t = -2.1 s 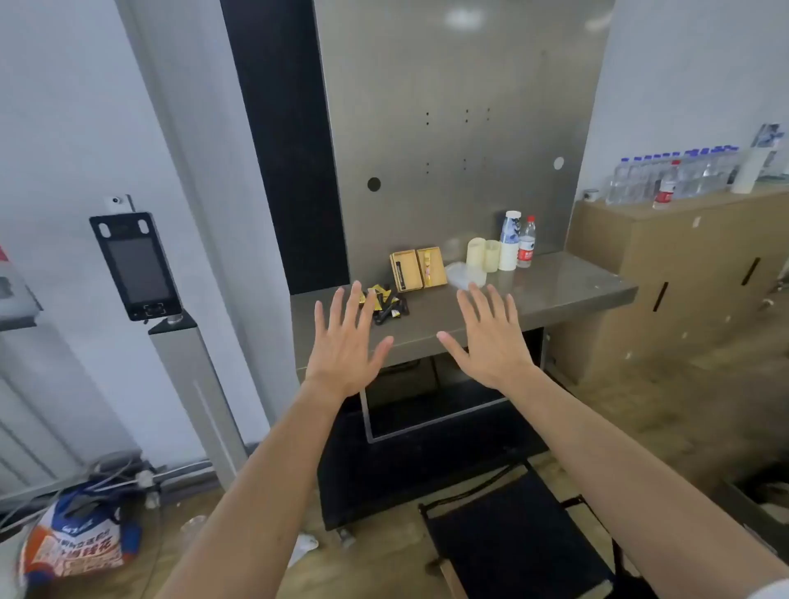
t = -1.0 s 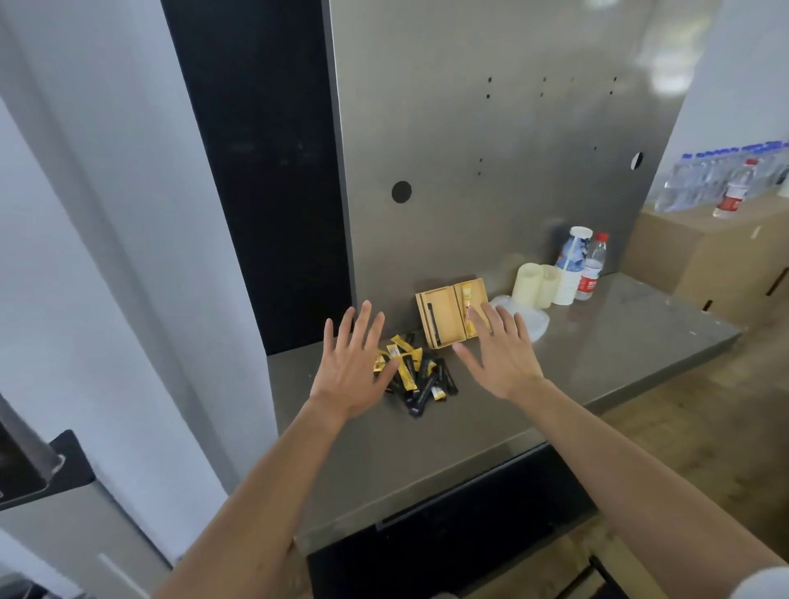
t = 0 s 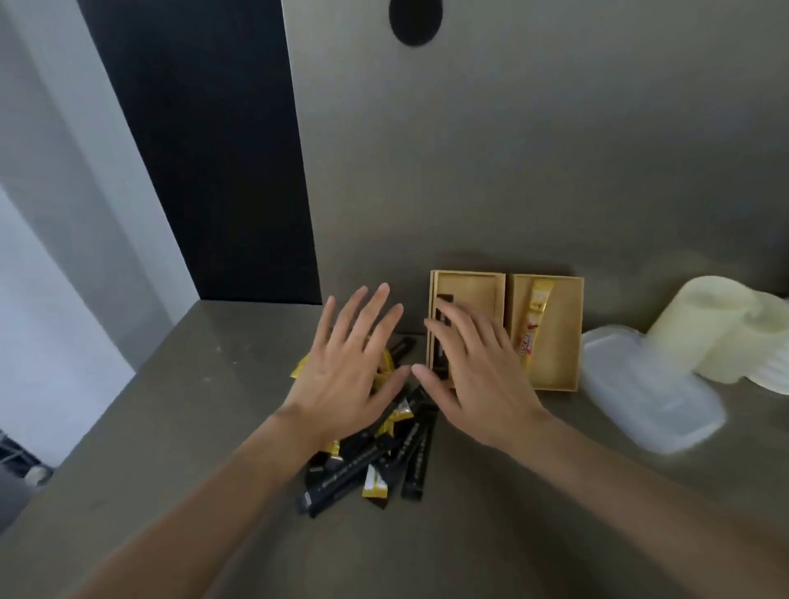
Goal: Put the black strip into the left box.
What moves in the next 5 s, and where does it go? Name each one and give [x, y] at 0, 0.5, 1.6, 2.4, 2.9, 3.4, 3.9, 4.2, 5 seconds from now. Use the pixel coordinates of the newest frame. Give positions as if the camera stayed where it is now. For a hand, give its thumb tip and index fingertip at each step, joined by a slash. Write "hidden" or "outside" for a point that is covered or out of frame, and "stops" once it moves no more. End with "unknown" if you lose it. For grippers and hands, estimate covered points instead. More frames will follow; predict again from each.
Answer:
black sachet: hidden hidden [433, 397] [483, 374] [466, 383] [500, 369] [478, 354] [451, 346] [454, 350]
left hand: [408, 367]/[395, 308] [438, 438]/[436, 376] [442, 402]/[426, 410] [478, 352]/[475, 351] [441, 355]/[461, 354] [397, 355]/[408, 354] [413, 383]/[404, 385] [412, 381]/[403, 381] [442, 330]/[425, 326]
right hand: [418, 361]/[428, 322] [445, 437]/[443, 397] [490, 432]/[492, 423] [472, 393]/[465, 400] [476, 400]/[463, 409] [491, 379]/[483, 373] [471, 357]/[473, 371] [449, 345]/[459, 363] [573, 328]/[591, 359]

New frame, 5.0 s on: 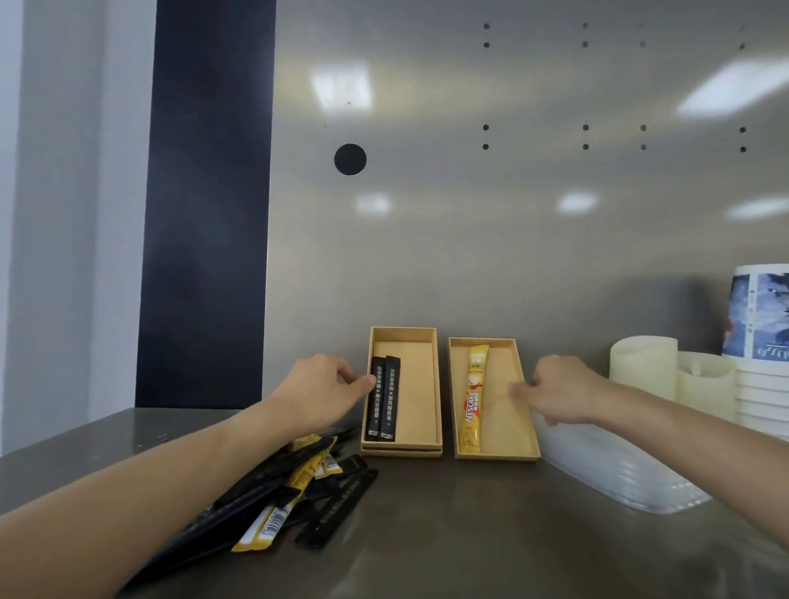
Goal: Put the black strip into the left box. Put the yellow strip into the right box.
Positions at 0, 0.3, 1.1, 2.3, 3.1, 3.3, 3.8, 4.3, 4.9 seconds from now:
yellow Nescafe sachet: [286, 493] [286, 493] [286, 493] [286, 493] [278, 491] [345, 426] [360, 435] [369, 433] [364, 413]
left hand: [375, 371]/[362, 382] [371, 374]/[372, 385] [378, 350]/[354, 352] [324, 442]/[303, 445] [329, 434]/[286, 458] [354, 374]/[351, 384] [350, 382]/[355, 398] [358, 386]/[364, 405] [357, 391]/[363, 395]
right hand: [516, 380]/[543, 409] [523, 386]/[531, 397] [506, 369]/[520, 363] [392, 431]/[405, 445] [404, 440]/[418, 452] [382, 436]/[404, 456] [373, 445]/[398, 471] [362, 472]/[393, 474] [377, 461]/[377, 446]

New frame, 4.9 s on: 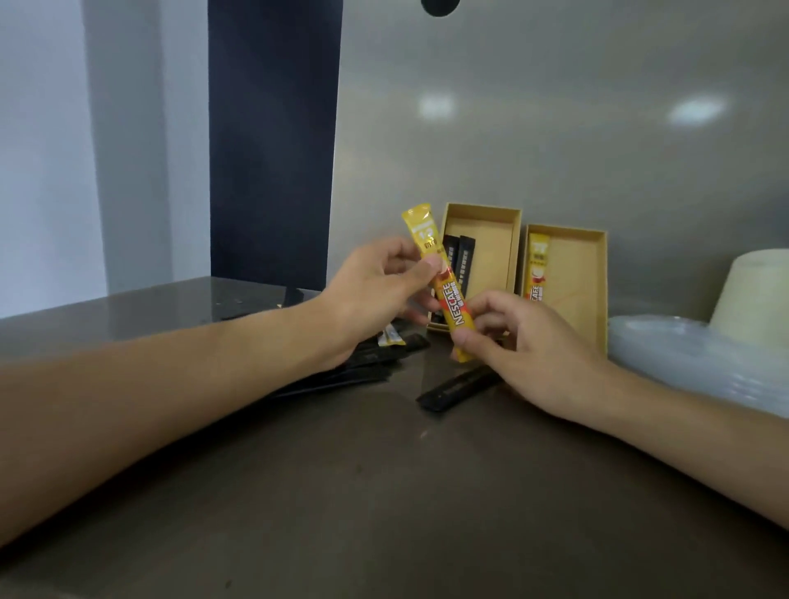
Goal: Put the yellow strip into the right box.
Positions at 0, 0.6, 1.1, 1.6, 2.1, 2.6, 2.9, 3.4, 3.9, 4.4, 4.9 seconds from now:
yellow Nescafe sachet: [443, 283] [441, 263] [444, 265] [447, 280] [467, 281] [568, 224] [573, 272] [559, 285] [580, 270] stops
yellow Nescafe sachet: [390, 335] [390, 335] [390, 335] [390, 335] [390, 335] [390, 335] [390, 335] [390, 335] [385, 329] [432, 267] [493, 278]
left hand: [435, 263]/[438, 271] [423, 240]/[427, 252] [425, 243]/[417, 242] [436, 250]/[443, 245] [438, 251]/[448, 242] [424, 244]/[434, 251] [420, 285]/[424, 286] [367, 278]/[385, 282] [376, 329]/[406, 338] [435, 283]/[439, 274] [455, 305]/[460, 300]
right hand: [449, 334]/[449, 321] [466, 314]/[457, 320] [502, 277]/[463, 300] [459, 322]/[459, 309] [474, 308]/[464, 299] [542, 248]/[545, 256] [555, 281]/[576, 267] [548, 290]/[568, 291] [487, 314]/[497, 326] [478, 304]/[481, 285] [519, 242]/[483, 283]

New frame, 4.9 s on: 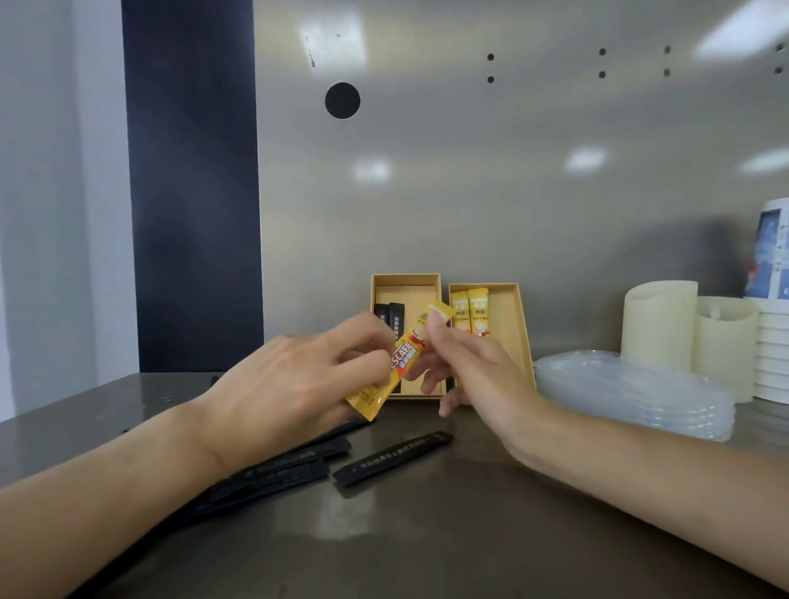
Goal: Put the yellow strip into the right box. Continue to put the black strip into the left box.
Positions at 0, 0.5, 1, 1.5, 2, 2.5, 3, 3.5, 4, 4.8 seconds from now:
yellow Nescafe sachet: [401, 359] [484, 313] [494, 346] [483, 328] stops
black sachet: [392, 458] [392, 458] [392, 458] [392, 458] [385, 460] [435, 354] [439, 363] [406, 344] stops
black sachet: hidden hidden hidden hidden hidden hidden hidden [334, 397] [334, 397] [319, 394]
left hand: [373, 387]/[378, 380] [353, 376]/[360, 363] [350, 390]/[346, 389] [284, 372]/[317, 370] [311, 376]/[316, 386] [317, 380]/[321, 388] [316, 385]/[318, 395] [307, 392]/[308, 402] [308, 394]/[306, 403] [309, 406]/[300, 413]
right hand: [429, 314]/[406, 354] [493, 297]/[485, 308] [500, 328]/[503, 328] [494, 345]/[499, 337] [386, 457]/[386, 447] [425, 338]/[435, 348] [433, 346]/[431, 355] [401, 329]/[414, 308] [398, 333]/[412, 317] [425, 406]/[441, 412]

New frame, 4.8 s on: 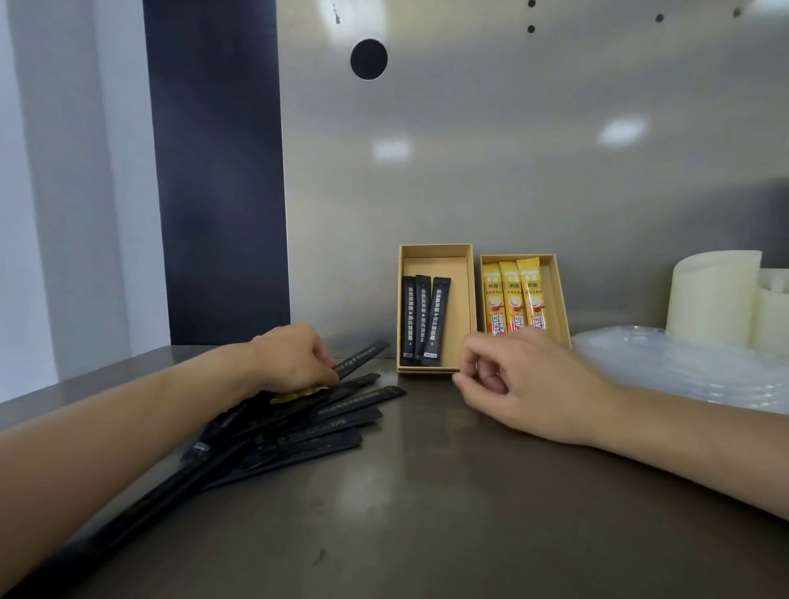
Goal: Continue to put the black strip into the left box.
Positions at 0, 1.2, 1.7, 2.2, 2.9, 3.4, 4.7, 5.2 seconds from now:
black sachet: [348, 366] [446, 345] [453, 345] [456, 350] [465, 347] [480, 336] [446, 322] [447, 313]
left hand: [338, 378]/[329, 385] [393, 391]/[399, 359] [406, 385]/[395, 383] [416, 388]/[412, 389] [425, 384]/[413, 390] [378, 346]/[376, 355] [359, 382]/[346, 382] [356, 377]/[348, 382]
right hand: [459, 379]/[477, 385] [473, 327]/[466, 342] [460, 340]/[466, 345] [461, 332]/[465, 343] [451, 351]/[453, 365] [468, 340]/[471, 343] [431, 313]/[439, 307] [452, 375]/[464, 383]

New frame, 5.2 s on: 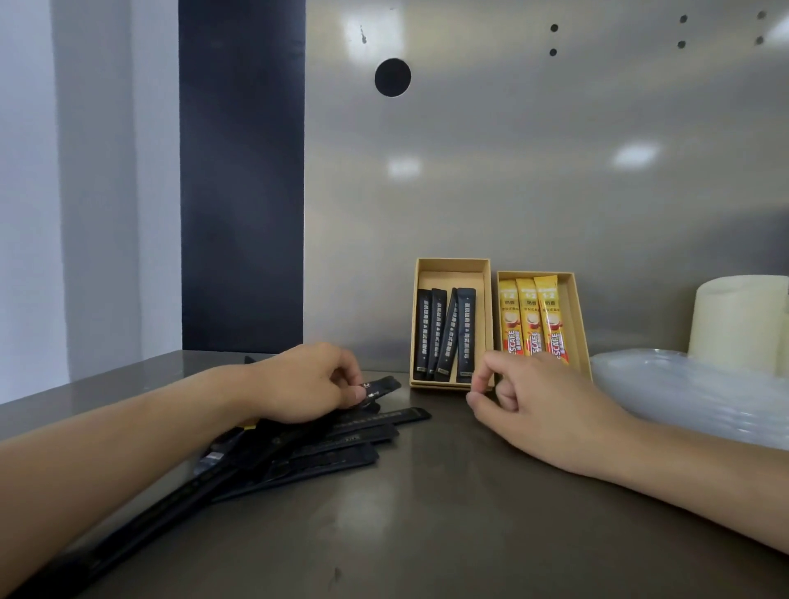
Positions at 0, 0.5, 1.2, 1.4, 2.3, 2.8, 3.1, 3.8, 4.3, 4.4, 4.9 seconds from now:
black sachet: [367, 393] [384, 329] [434, 339] [440, 343] [436, 383] [491, 355] [504, 356] [453, 330] stops
black sachet: hidden [347, 413] [347, 413] [347, 413] [347, 413] [347, 413] [347, 413] [347, 413] [347, 413] [344, 416] [340, 392]
left hand: [369, 389]/[361, 394] [402, 341]/[404, 342] [402, 330]/[398, 353] [391, 315]/[400, 351] [404, 337]/[395, 359] [369, 358]/[361, 373] [372, 362]/[364, 375] [372, 374]/[358, 384] [369, 372]/[360, 377] [385, 382]/[369, 385] [387, 359]/[375, 360]
right hand: [468, 391]/[480, 400] [463, 383]/[464, 359] [479, 350]/[483, 368] [489, 349]/[477, 359] [451, 399]/[446, 393] [473, 372]/[463, 361] [486, 354]/[472, 364] [450, 322]/[461, 348] [449, 349]/[480, 376] [458, 382]/[492, 405] [464, 388]/[495, 417]

